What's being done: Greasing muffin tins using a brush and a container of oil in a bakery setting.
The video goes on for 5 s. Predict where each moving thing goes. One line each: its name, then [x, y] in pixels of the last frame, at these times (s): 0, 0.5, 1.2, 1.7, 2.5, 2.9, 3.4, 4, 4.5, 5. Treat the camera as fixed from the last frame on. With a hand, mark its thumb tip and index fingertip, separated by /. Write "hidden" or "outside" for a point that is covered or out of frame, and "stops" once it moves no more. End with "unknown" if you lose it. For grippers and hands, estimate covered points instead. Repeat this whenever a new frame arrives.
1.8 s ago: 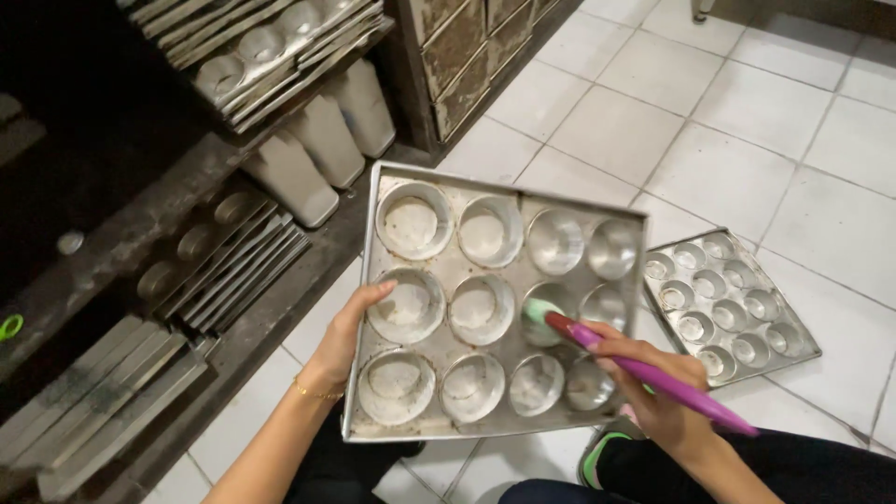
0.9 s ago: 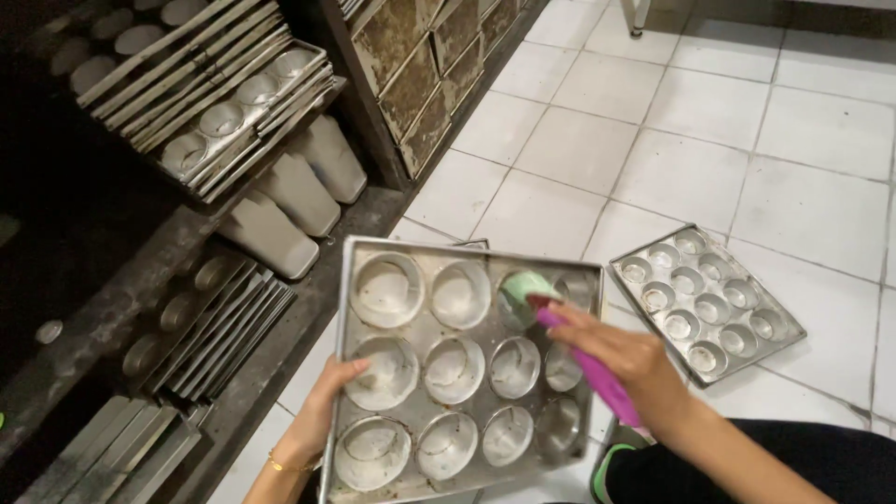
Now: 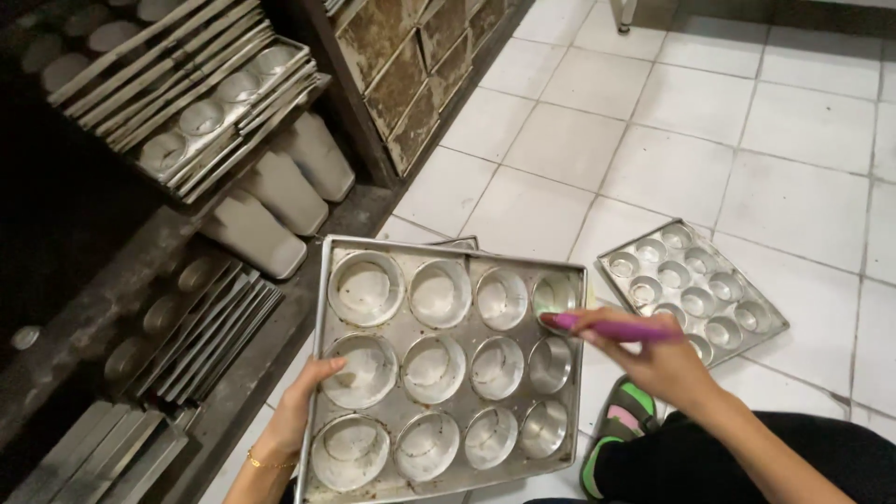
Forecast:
purple-handled pastry brush: [605, 325] [613, 344] [627, 370] [595, 357] [581, 380] [802, 232] outside [762, 404] [685, 399] [685, 268]
twelve-cup metal muffin tin: [448, 368] [436, 348] [406, 328] [402, 330] [438, 333] [504, 216] [798, 283] [707, 314] [728, 309] [725, 309]
twelve-cup metal muffin tin: hidden hidden hidden hidden hidden [426, 358] [426, 358] [431, 305] [434, 310] [440, 320]
left hand: [333, 362]/[348, 367] [305, 341]/[336, 342] [279, 338]/[318, 334] [283, 342]/[323, 337] [334, 351]/[369, 345] [400, 220]/[440, 218] [574, 185]/[574, 175] [442, 387]/[444, 385] [453, 384]/[455, 393] [452, 392]/[446, 389]
right hand: [586, 340]/[572, 330] [587, 354]/[573, 339] [607, 375]/[593, 363] [578, 363]/[566, 349] [559, 384]/[548, 365] [776, 245]/[765, 228] [878, 368]/[866, 376] [755, 373]/[751, 379] [704, 369]/[687, 376] [679, 253]/[665, 264]

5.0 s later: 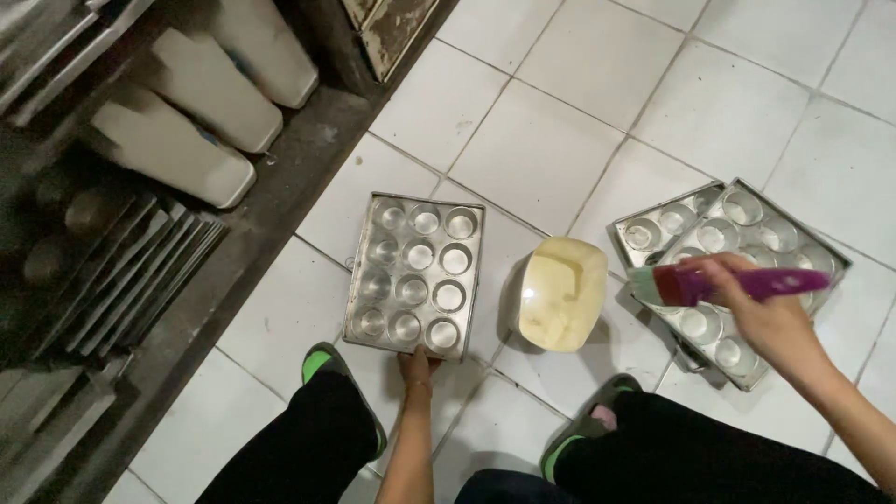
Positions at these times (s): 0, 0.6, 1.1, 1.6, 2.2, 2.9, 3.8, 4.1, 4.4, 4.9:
purple-handled pastry brush: [728, 284] [545, 292] [555, 325] [579, 347] outside outside [555, 501] outside [704, 434] [648, 395]
twelve-cup metal muffin tin: [414, 276] [426, 285] [406, 293] [338, 329] outside outside outside outside outside outside
left hand: [421, 343]/[415, 337] [402, 352]/[379, 345] [379, 328]/[382, 322] [314, 310]/[343, 291] [328, 330]/[340, 278] [383, 360]/[397, 305] [435, 409]/[431, 312] [421, 399]/[420, 311] [382, 364]/[406, 313] [393, 373]/[408, 314]
right hand: [729, 266]/[701, 270] [537, 296]/[537, 288] [551, 330]/[543, 320] [574, 351]/[566, 344] outside outside/[480, 497] [538, 465]/[509, 439] [537, 483]/[526, 459] [641, 423]/[626, 401] [609, 399]/[594, 377]

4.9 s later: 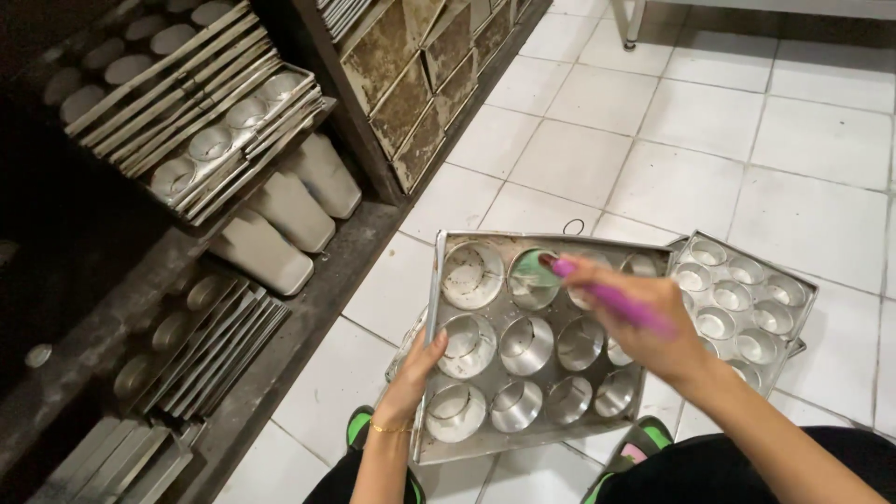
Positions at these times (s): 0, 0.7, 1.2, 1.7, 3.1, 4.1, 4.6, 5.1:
purple-handled pastry brush: [595, 290] [567, 358] [582, 408] [574, 400] [600, 353] [657, 283] [656, 280] [675, 270]
twelve-cup metal muffin tin: [539, 344] [536, 315] [515, 298] [502, 293] [509, 312] [522, 324] [509, 330] [484, 310]
left hand: [443, 333]/[448, 311] [438, 318]/[442, 303] [408, 304]/[424, 292] [404, 303]/[414, 288] [402, 309]/[415, 300] [401, 321]/[424, 314] [405, 322]/[419, 309] [355, 284]/[388, 288]
right hand: [574, 299]/[563, 287] [551, 346]/[543, 333] [554, 400]/[545, 382] [549, 401]/[537, 386] [594, 345]/[581, 336] [623, 279]/[616, 268] [618, 289]/[607, 278] [643, 269]/[635, 254]

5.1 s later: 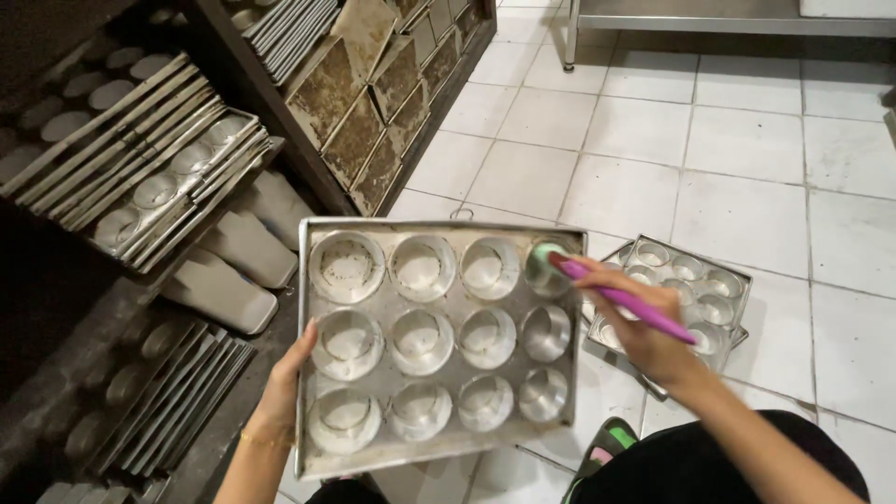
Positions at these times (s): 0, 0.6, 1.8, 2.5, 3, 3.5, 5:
purple-handled pastry brush: [610, 293] [538, 345] [526, 381] [525, 397] [546, 377] [787, 307] [527, 348]
twelve-cup metal muffin tin: [441, 343] [400, 378] [385, 394] [353, 381] [354, 366] [601, 239] [651, 322]
twelve-cup metal muffin tin: hidden hidden hidden hidden hidden [418, 357] [426, 382]
left hand: [307, 328]/[344, 328] [268, 380]/[296, 369] [244, 399]/[285, 388] [210, 405]/[262, 385] [225, 388]/[276, 368] [479, 212]/[515, 215] [378, 433]/[387, 431]
right hand: [582, 294]/[573, 280] [540, 347]/[517, 329] [513, 388]/[502, 379] [515, 400]/[503, 385] [527, 387]/[517, 376] [766, 277]/[759, 284] [521, 353]/[520, 350]

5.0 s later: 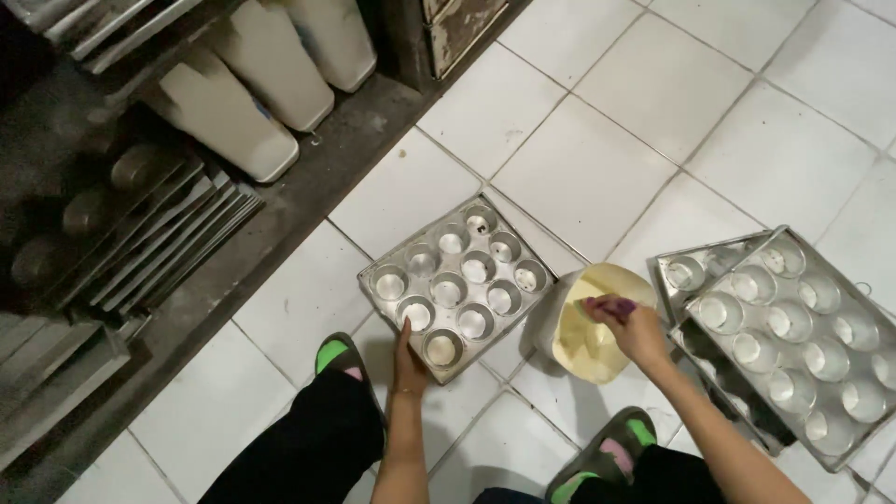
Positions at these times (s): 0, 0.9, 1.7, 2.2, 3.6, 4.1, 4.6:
purple-handled pastry brush: [605, 308] [619, 298] [490, 458] outside [530, 466] [502, 494] [699, 424]
twelve-cup metal muffin tin: [456, 286] [468, 265] [493, 233] [446, 261] [514, 381] [494, 397] [516, 374]
left hand: [399, 330]/[406, 328] [479, 333]/[485, 286] [341, 271]/[348, 209] [306, 349]/[304, 266] [383, 418]/[388, 321] [392, 443]/[390, 322] [372, 423]/[392, 324]
right hand: [595, 312]/[593, 307] [628, 307]/[606, 283] [469, 448]/[464, 433] outside [495, 451]/[484, 430] [498, 462]/[459, 457] [653, 408]/[641, 378]

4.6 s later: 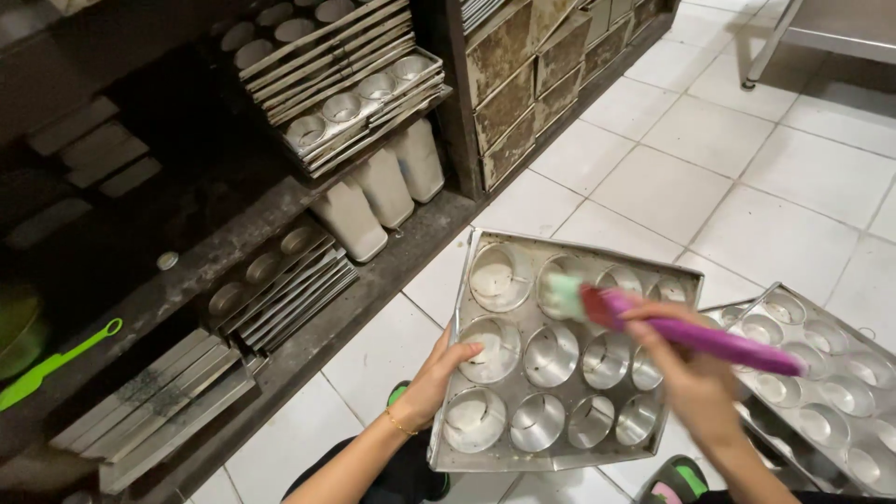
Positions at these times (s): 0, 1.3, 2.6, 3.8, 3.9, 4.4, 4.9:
purple-handled pastry brush: [669, 328] [614, 396] [574, 455] [579, 456] [682, 429] [666, 402] [654, 390]
twelve-cup metal muffin tin: [563, 356] [561, 345] [544, 312] [544, 303] [530, 298] [532, 318] [530, 314]
left hand: [475, 349]/[480, 309] [464, 331]/[476, 310] [458, 315]/[464, 281] [454, 309]/[459, 280] [433, 305]/[454, 287] [430, 306]/[460, 304] [433, 305]/[454, 303]
right hand: [642, 322]/[633, 309] [583, 388]/[577, 373] [567, 428]/[555, 410] [560, 441]/[551, 426] [641, 424]/[635, 416] [640, 403]/[630, 388] [626, 408]/[613, 395]

